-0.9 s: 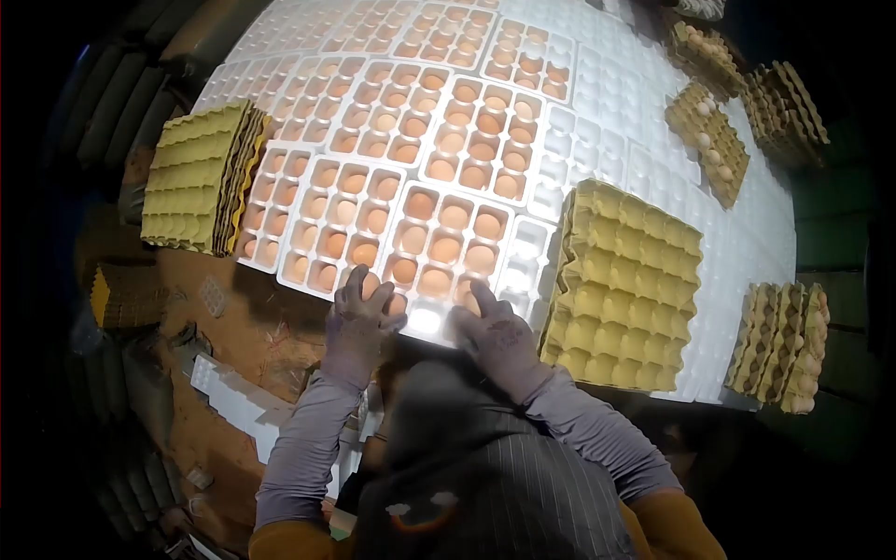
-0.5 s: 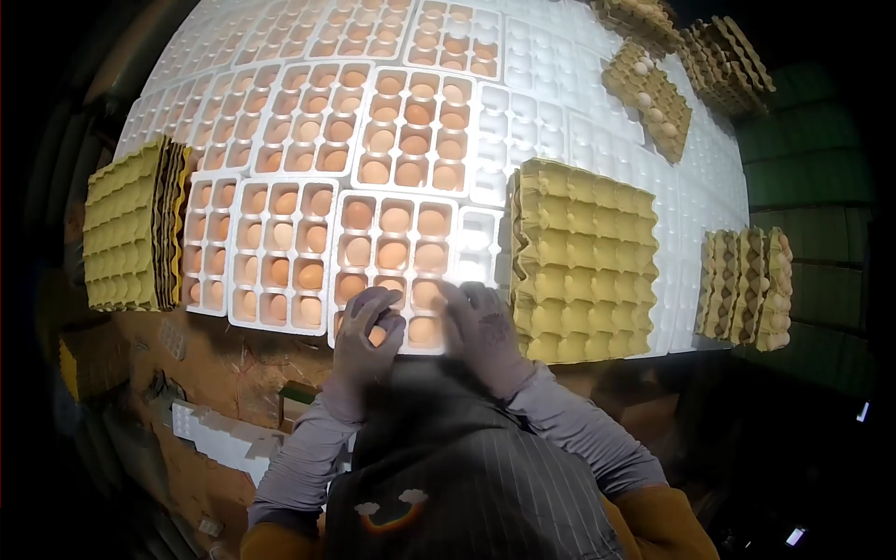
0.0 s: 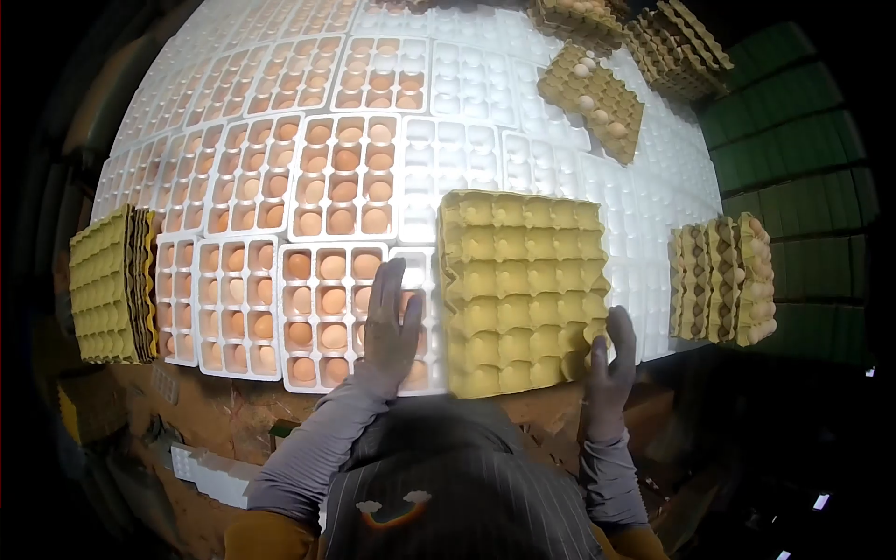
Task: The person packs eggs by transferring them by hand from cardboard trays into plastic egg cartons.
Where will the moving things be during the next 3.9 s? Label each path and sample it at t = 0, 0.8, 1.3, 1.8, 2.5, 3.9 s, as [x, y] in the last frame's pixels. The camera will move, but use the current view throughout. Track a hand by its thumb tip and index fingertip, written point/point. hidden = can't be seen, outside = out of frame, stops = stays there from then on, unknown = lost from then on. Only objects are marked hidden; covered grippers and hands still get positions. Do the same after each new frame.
empty yellow cardboard egg tray: [526, 293] [65, 300] [99, 289] stops
cardboard tray of brown eggs: hidden [512, 293] [512, 293] [541, 294] [645, 283] [643, 283]
handful of brown eggs: hidden [524, 261] [524, 261] [524, 261] [524, 261] [591, 285]
left hand: [425, 306]/[404, 266] [92, 359]/[85, 382] [208, 313]/[193, 288] [477, 317]/[468, 285] [589, 281]/[573, 252] [588, 296]/[587, 278]
right hand: [592, 341]/[612, 311] [536, 293]/[538, 241] [595, 274]/[612, 251] [603, 284]/[594, 269] [670, 282]/[676, 266] [647, 277]/[631, 274]

